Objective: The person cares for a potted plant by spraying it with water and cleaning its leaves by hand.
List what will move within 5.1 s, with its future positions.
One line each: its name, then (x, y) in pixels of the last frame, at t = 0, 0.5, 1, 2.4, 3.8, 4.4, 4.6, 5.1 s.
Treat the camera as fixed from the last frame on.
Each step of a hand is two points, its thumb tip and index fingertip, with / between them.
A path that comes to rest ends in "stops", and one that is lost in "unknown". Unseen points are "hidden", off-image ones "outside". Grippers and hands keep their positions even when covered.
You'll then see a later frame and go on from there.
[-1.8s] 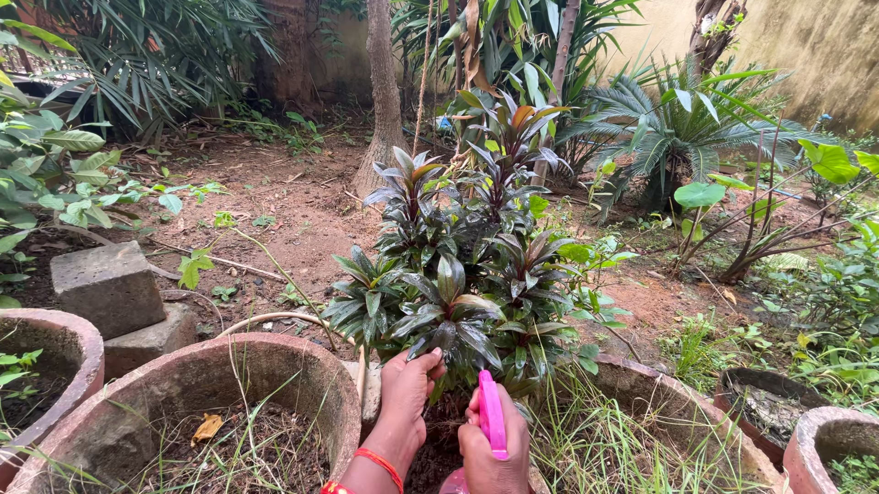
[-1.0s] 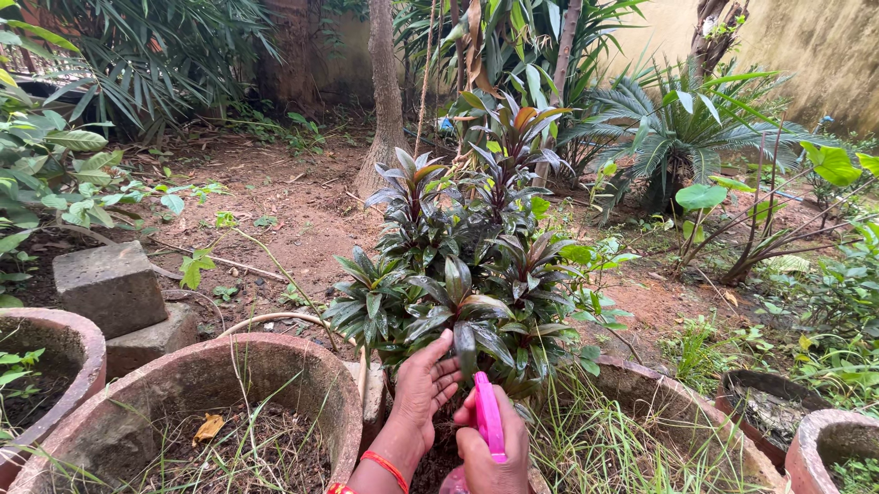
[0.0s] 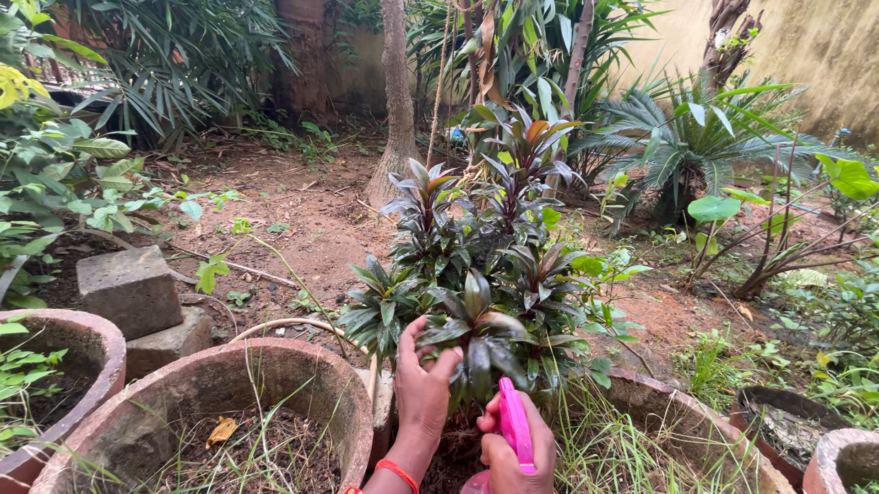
pink spray bottle: (505, 450) (496, 469) (503, 462) (499, 459) (514, 467) outside outside (511, 487)
left hand: (455, 351)/(430, 321) (473, 356)/(466, 348) (467, 357)/(463, 360) (461, 383)/(465, 354) (465, 358)/(453, 357) (451, 435)/(440, 424) (445, 445)/(441, 441) (458, 407)/(463, 408)
right hand: (491, 440)/(490, 409) (481, 439)/(483, 414) (489, 427)/(491, 409) (484, 438)/(487, 414) (504, 431)/(503, 411) outside/(494, 474) outside/(479, 477) (487, 483)/(491, 450)

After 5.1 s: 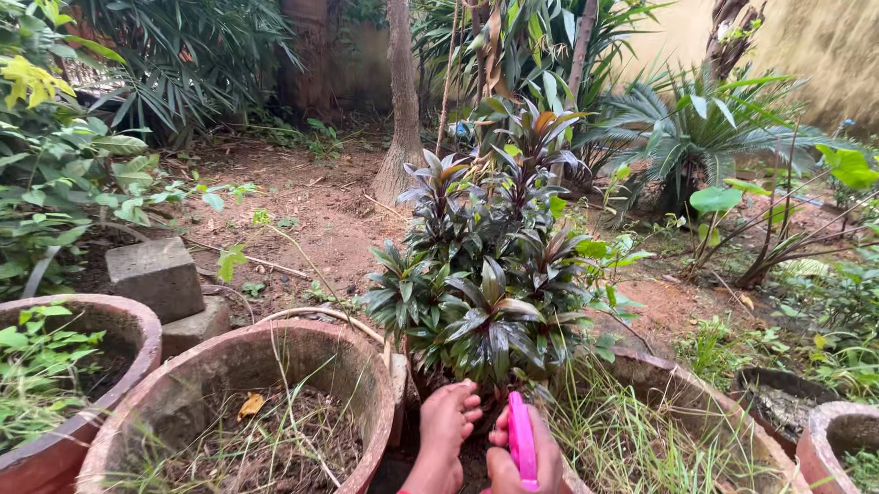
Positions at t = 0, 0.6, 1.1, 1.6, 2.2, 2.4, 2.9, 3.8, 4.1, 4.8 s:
pink spray bottle: (519, 453) (517, 462) (505, 463) (500, 455) (497, 469) (496, 474) (502, 484) (528, 478) (527, 479) (632, 359)
left hand: (468, 383)/(472, 385) (483, 370)/(492, 385) (487, 373)/(495, 375) (460, 373)/(465, 379) (459, 382)/(459, 376) (461, 383)/(461, 375) (472, 385)/(477, 361) (470, 359)/(478, 362) (453, 353)/(446, 342) (455, 359)/(446, 343)
right hand: (497, 450)/(500, 421) (510, 435)/(512, 405) (492, 445)/(497, 422) (483, 442)/(485, 414) (490, 440)/(487, 413) (483, 434)/(485, 415) (488, 439)/(488, 416) (515, 436)/(514, 410) (503, 440)/(489, 401) (569, 317)/(556, 313)

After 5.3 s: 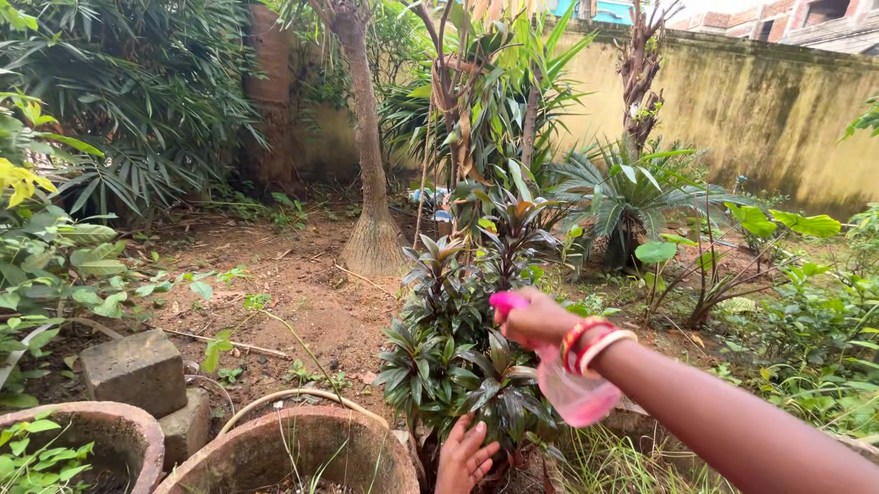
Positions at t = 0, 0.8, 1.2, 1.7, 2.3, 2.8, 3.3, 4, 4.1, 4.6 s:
pink spray bottle: (555, 360) (672, 321) (595, 322) (542, 285) (635, 297) (589, 322) (590, 362) (584, 381) (564, 364) (562, 316)
left hand: (479, 423)/(469, 415) (472, 425)/(465, 418) (469, 423)/(464, 417) (477, 426)/(477, 414) (472, 419)/(468, 403) (456, 418)/(457, 396) (440, 413)/(452, 391) (435, 419)/(441, 398) stops
right hand: (507, 330)/(501, 320) (627, 288)/(611, 276) (553, 300)/(538, 287) (505, 242)/(508, 258) (573, 267)/(564, 265) (507, 296)/(511, 297) (521, 337)/(521, 336) (515, 353)/(512, 358) (505, 335)/(493, 336) (516, 272)/(516, 278)

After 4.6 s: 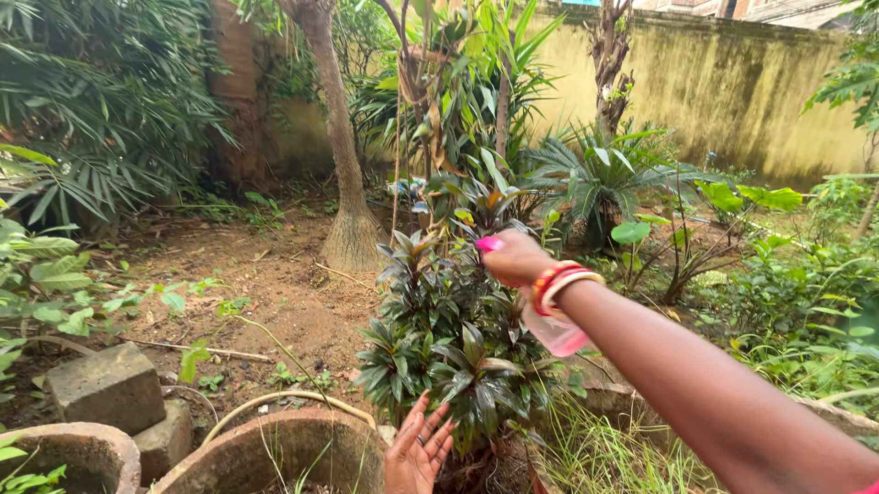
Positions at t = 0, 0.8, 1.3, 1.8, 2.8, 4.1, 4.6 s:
pink spray bottle: (536, 302) (617, 316) (562, 293) (514, 309) (523, 362) (603, 345) (533, 363)
left hand: (416, 415)/(425, 396) (421, 412)/(427, 396) (428, 415)/(434, 403) (427, 414)/(433, 400) (428, 411)/(434, 397) (428, 403)/(439, 385) (429, 410)/(434, 404)
right hand: (489, 261)/(490, 267) (572, 277)/(567, 272) (531, 251)/(526, 254) (478, 265)/(478, 273) (477, 325)/(470, 324) (568, 305)/(563, 299) (493, 331)/(482, 319)

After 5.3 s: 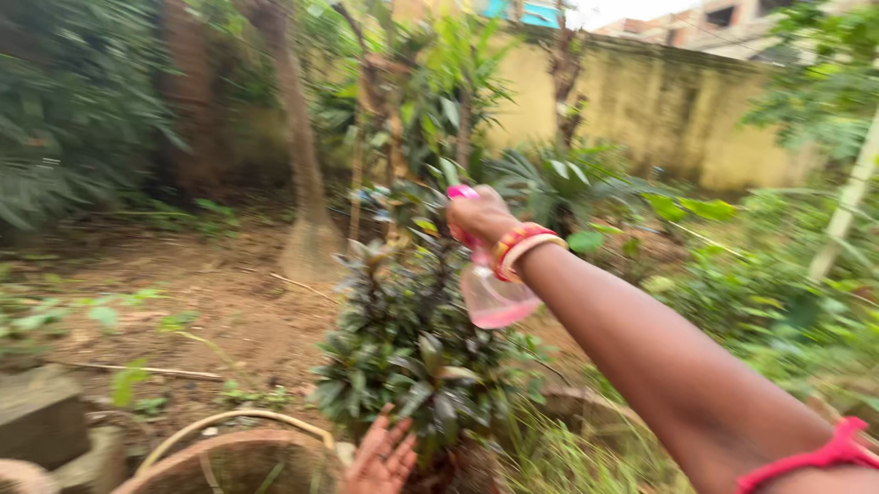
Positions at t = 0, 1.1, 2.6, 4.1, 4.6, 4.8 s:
pink spray bottle: (485, 263) (466, 493) (538, 408) (529, 471) (522, 468) (517, 474)
left hand: (378, 435)/(384, 413) (365, 427)/(374, 395) (415, 418)/(414, 390) (407, 427)/(403, 400) (412, 428)/(410, 400) (410, 429)/(410, 401)
right hand: (456, 216)/(454, 215) (436, 457)/(431, 437) (516, 364)/(511, 346) (517, 419)/(509, 400) (511, 417)/(504, 399) (502, 427)/(493, 408)

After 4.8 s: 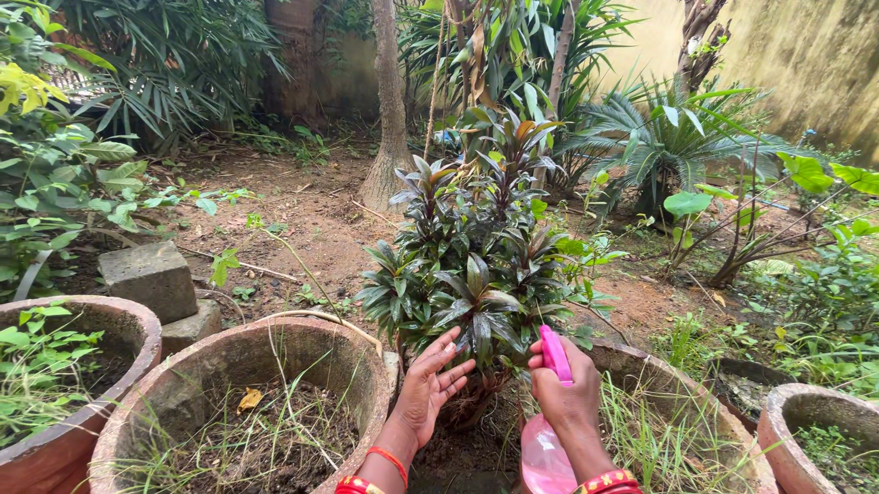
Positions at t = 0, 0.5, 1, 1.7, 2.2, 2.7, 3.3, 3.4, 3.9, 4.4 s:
pink spray bottle: (549, 416) (522, 420) (545, 433) (492, 408) (466, 411) (461, 419) (522, 413) (526, 413) (542, 411) (515, 415)
left hand: (449, 349)/(457, 330) (447, 348)/(456, 327) (444, 348)/(453, 329) (433, 339)/(434, 324) (424, 340)/(423, 325) (425, 341)/(426, 324) (439, 345)/(439, 332) (441, 346)/(441, 334) (446, 350)/(453, 335) (448, 345)/(457, 328)
right hand: (542, 370)/(536, 351) (506, 384)/(496, 359) (537, 377)/(527, 372) (483, 364)/(478, 350) (456, 374)/(451, 350) (451, 373)/(447, 355) (521, 365)/(516, 353) (526, 367)/(524, 349) (542, 363)/(532, 351) (503, 379)/(494, 355)

